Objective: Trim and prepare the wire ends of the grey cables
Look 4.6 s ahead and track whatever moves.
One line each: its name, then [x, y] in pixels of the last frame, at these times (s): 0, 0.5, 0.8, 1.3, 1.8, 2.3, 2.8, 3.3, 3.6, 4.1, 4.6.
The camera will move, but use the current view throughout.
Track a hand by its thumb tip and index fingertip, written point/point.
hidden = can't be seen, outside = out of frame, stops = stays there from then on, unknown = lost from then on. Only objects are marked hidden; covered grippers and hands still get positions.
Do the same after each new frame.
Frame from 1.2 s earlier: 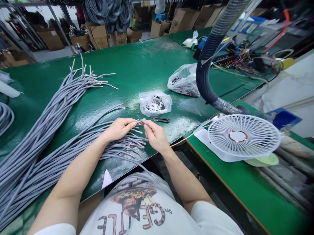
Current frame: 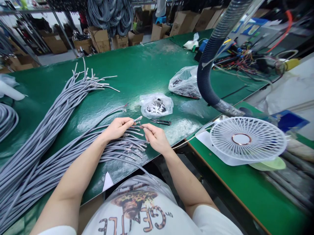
thin black pick tool: [140, 127] [140, 125] [141, 126] [144, 128] [146, 130] [145, 128] [144, 128] [144, 128] [145, 128] [139, 128] [146, 128]
right hand: [144, 129]/[138, 128] [142, 128]/[136, 128] [142, 127]/[136, 129] [133, 142]/[126, 146] [149, 131]/[145, 133] [147, 130]/[143, 131] [147, 130]/[143, 131] [147, 130]/[143, 132] [147, 130]/[143, 132] [141, 131]/[137, 133] [149, 130]/[146, 133]

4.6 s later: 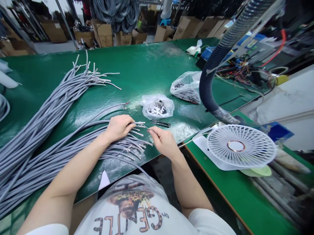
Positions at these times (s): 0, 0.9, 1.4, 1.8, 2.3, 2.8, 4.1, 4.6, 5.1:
grey cable with stripped end: [135, 123] [135, 124] [129, 114] [130, 114] [130, 114] [132, 114] [135, 123] [137, 124] [138, 124]
thin black pick tool: [147, 129] [140, 133] [138, 122] [136, 119] [136, 119] [132, 133] [145, 126] [145, 125] hidden
left hand: [135, 125]/[134, 124] [135, 125]/[134, 125] [128, 113]/[128, 121] [129, 112]/[127, 122] [130, 113]/[128, 122] [131, 115]/[131, 122] [135, 123]/[136, 124] stops
right hand: [151, 131]/[147, 134] [145, 132]/[139, 135] [144, 126]/[138, 124] [140, 123]/[135, 122] [140, 123]/[135, 122] [138, 134]/[129, 132] [148, 127]/[144, 128] stops

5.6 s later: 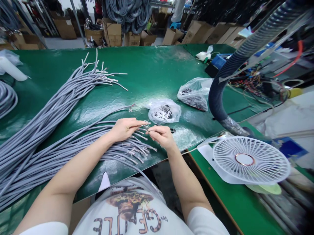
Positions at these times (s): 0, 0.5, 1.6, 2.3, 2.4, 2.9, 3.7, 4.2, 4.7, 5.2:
grey cable with stripped end: [141, 127] [141, 125] [140, 131] [132, 120] [133, 118] [133, 117] [134, 114] [135, 116] [136, 120] [134, 117]
black thread snips: [172, 131] [172, 131] [172, 131] [172, 131] [172, 131] [172, 131] [164, 127] [161, 126] [162, 131] [166, 130]
thin black pick tool: hidden hidden hidden [149, 113] [152, 114] [145, 118] [165, 122] [155, 140] stops
left hand: [139, 126]/[147, 124] [140, 125]/[146, 120] [141, 131]/[143, 112] [133, 119]/[136, 113] [133, 117]/[135, 113] [134, 118]/[138, 104] [134, 117]/[138, 114] [136, 117]/[137, 118] [139, 121]/[138, 121] [136, 115]/[135, 115]
right hand: [149, 132]/[146, 134] [146, 131]/[142, 123] [142, 134]/[141, 126] [136, 118]/[135, 122] [137, 116]/[136, 120] [134, 118]/[134, 122] [157, 124]/[154, 127] [162, 125]/[159, 123] [163, 128]/[162, 128] [166, 132]/[163, 131]

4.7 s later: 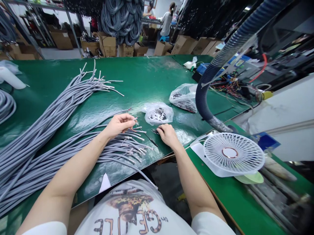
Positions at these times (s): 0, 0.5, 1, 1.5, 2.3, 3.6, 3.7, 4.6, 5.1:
grey cable with stripped end: [134, 121] [131, 119] [133, 121] [133, 121] [134, 122] [135, 122] [136, 125] [136, 128] [135, 120]
black thread snips: [158, 132] [161, 131] [148, 125] [144, 125] [162, 116] [153, 123] [152, 127] [145, 121] [152, 119]
left hand: [136, 122]/[135, 123] [134, 116]/[132, 117] [136, 118]/[132, 126] [135, 118]/[131, 127] [137, 120]/[132, 128] [137, 125]/[138, 125] [138, 126]/[139, 125] [137, 130]/[135, 131] [136, 122]/[136, 119]
right hand: [158, 130]/[157, 129] [161, 133]/[159, 132] [144, 128]/[143, 130] [140, 127]/[140, 130] [155, 118]/[151, 117] [140, 126]/[141, 128] [141, 124]/[142, 127] [137, 123]/[141, 126] [140, 120]/[142, 124]

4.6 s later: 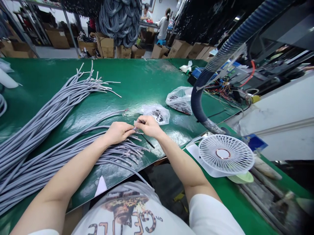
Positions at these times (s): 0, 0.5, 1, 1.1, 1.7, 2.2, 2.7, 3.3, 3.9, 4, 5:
grey cable with stripped end: [133, 129] [132, 121] [134, 127] [134, 127] [133, 123] [133, 124] [130, 125] [131, 126] [134, 126] [137, 127] [133, 124]
black thread snips: [142, 123] [148, 120] [146, 120] [145, 118] [144, 122] [143, 116] [138, 127] [137, 128] [146, 125] [147, 125] [144, 124]
left hand: [134, 131]/[133, 133] [133, 124]/[133, 121] [135, 129]/[136, 128] [135, 128]/[136, 127] [135, 123]/[132, 124] [134, 124]/[131, 125] [133, 121]/[131, 123] [134, 122]/[132, 125] [137, 126]/[135, 128] [137, 128]/[137, 127] [135, 125]/[132, 124]
right hand: [134, 124]/[139, 128] [137, 121]/[140, 125] [137, 122]/[141, 127] [137, 120]/[141, 125] [136, 121]/[136, 123] [139, 116]/[137, 121] [136, 129]/[134, 127] [135, 129]/[133, 131] [136, 126]/[138, 127] [140, 123]/[141, 126] [134, 125]/[135, 124]

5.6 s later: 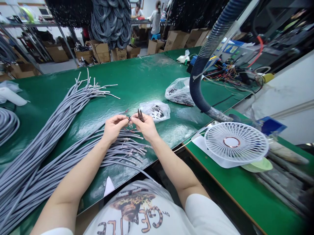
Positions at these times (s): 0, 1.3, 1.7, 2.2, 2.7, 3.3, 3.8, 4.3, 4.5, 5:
grey cable with stripped end: [128, 119] [126, 119] [127, 119] [127, 120] [128, 123] [129, 123] [130, 124] [127, 125] [129, 126] [130, 129]
black thread snips: [140, 116] [137, 116] [136, 119] [137, 117] [138, 115] [138, 122] [139, 125] [135, 128] [136, 128] [136, 132]
left hand: [129, 120]/[127, 120] [126, 120]/[124, 120] [126, 120]/[125, 120] [127, 121]/[124, 123] [128, 123]/[130, 113] [129, 124]/[130, 121] [131, 126]/[132, 123] [128, 124]/[130, 125] [129, 124]/[131, 126] [131, 126]/[131, 128]
right hand: [131, 117]/[132, 119] [128, 119]/[129, 119] [130, 120]/[128, 120] [130, 118]/[130, 120] [130, 118]/[131, 118] [137, 122]/[133, 124] [134, 126]/[130, 126] [128, 129]/[127, 130] [129, 130]/[128, 131] [131, 132]/[130, 135]

